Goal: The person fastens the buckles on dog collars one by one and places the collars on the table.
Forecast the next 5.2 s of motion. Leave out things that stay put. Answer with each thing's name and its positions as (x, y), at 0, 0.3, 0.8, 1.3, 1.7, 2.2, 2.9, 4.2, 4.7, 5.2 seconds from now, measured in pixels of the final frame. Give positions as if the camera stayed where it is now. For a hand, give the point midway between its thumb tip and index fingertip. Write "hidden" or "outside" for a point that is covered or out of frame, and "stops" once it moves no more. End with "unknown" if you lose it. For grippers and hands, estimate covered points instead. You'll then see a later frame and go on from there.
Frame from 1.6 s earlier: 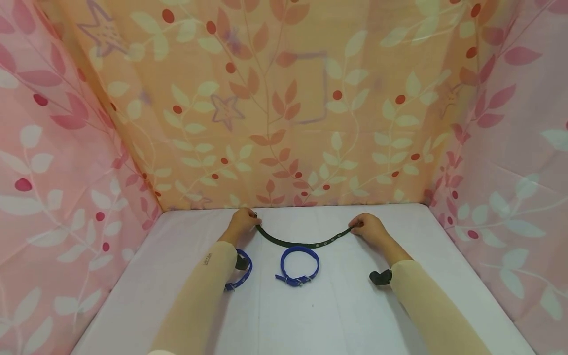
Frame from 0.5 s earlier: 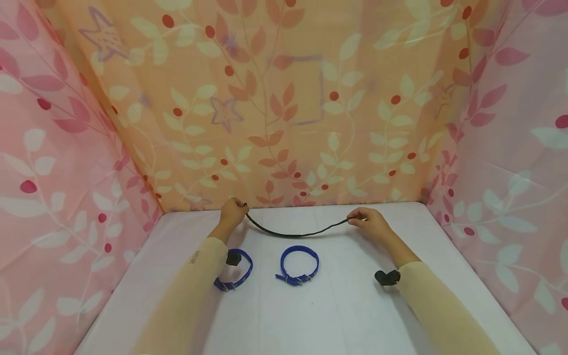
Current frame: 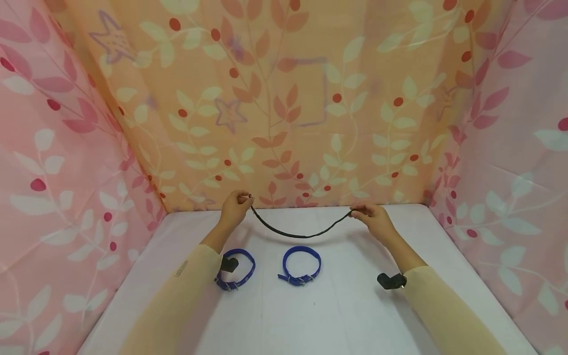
dark green dog collar: (301, 236) (302, 235) (305, 242) (308, 254) (313, 271) (306, 268) (312, 274) (308, 279) (289, 265) (290, 267)
left hand: (249, 197) (249, 196) (248, 204) (252, 220) (266, 233) (274, 241) (289, 250) (298, 262) (275, 242) (283, 247)
right hand: (351, 212) (355, 210) (360, 210) (368, 211) (356, 216) (334, 232) (317, 251) (306, 267) stops

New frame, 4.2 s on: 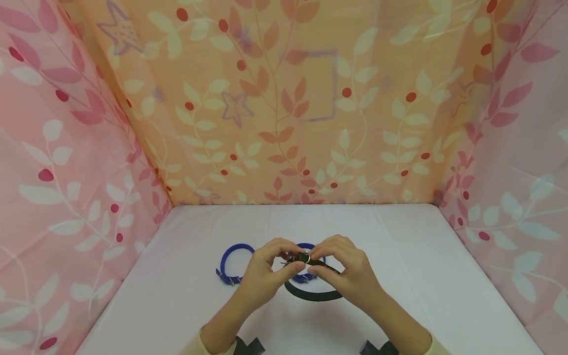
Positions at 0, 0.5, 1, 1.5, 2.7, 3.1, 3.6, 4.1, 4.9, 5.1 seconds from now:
dark green dog collar: (312, 279) (294, 264) (294, 265) (297, 267) (301, 270) (308, 273) (307, 270) (314, 277) (306, 273) (305, 273)
left hand: (302, 260) (280, 239) (287, 245) (296, 252) (296, 253) (300, 257) (292, 251) (303, 257) stops
right hand: (310, 267) (315, 264) (313, 264) (312, 266) (308, 264) (306, 264) (308, 263) (310, 263) (324, 248) (325, 247)

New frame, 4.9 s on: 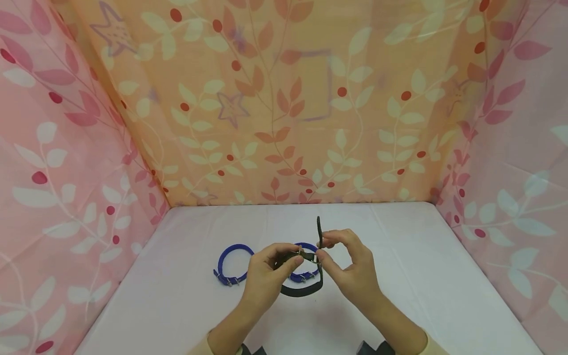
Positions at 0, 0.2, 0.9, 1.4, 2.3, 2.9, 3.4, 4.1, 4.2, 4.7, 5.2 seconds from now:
dark green dog collar: (302, 272) (302, 273) (298, 273) (298, 274) (299, 275) (307, 274) (309, 269) (307, 263) (307, 263) (310, 264) (306, 268)
left hand: (301, 256) (300, 255) (296, 253) (297, 254) (299, 257) (299, 258) (293, 252) (282, 245) (282, 245) (299, 255) (301, 256)
right hand: (320, 247) (321, 246) (322, 251) (320, 255) (309, 259) (308, 258) (311, 251) (312, 256) (312, 257) (315, 254) (312, 252)

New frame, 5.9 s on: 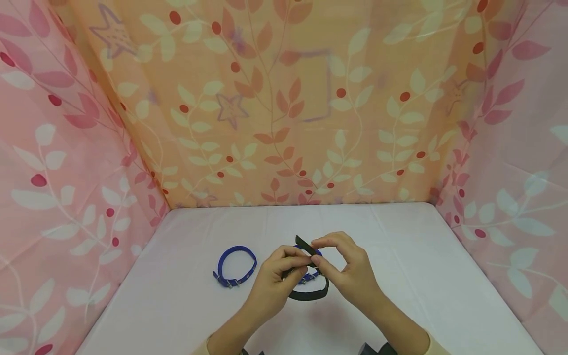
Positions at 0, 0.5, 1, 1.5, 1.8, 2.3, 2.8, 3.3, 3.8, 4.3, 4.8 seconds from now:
dark green dog collar: (308, 275) (303, 275) (302, 274) (301, 275) (301, 276) (302, 276) (303, 277) (303, 276) (301, 273) (298, 264) (295, 258)
left hand: (309, 267) (302, 257) (301, 260) (303, 260) (304, 260) (304, 260) (303, 260) (305, 262) (304, 260) (294, 254) (282, 245)

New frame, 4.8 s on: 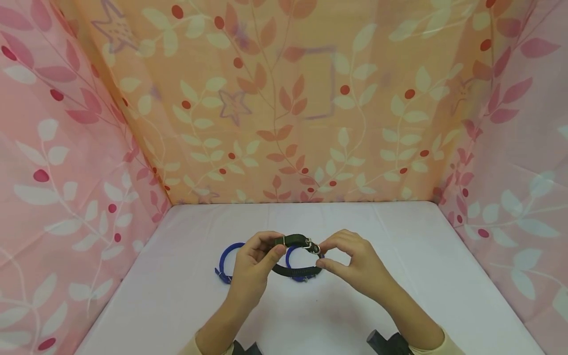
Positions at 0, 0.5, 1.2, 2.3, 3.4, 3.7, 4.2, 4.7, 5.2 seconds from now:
dark green dog collar: (296, 256) (302, 252) (307, 243) (312, 251) (322, 243) (333, 242) (348, 244) (357, 249) (361, 253)
left hand: (284, 244) (279, 245) (285, 240) (290, 245) (300, 244) (310, 244) (327, 245) (337, 250) (342, 253)
right hand: (316, 260) (323, 251) (330, 246) (330, 248) (341, 242) (349, 244) (364, 247) (370, 251) (373, 256)

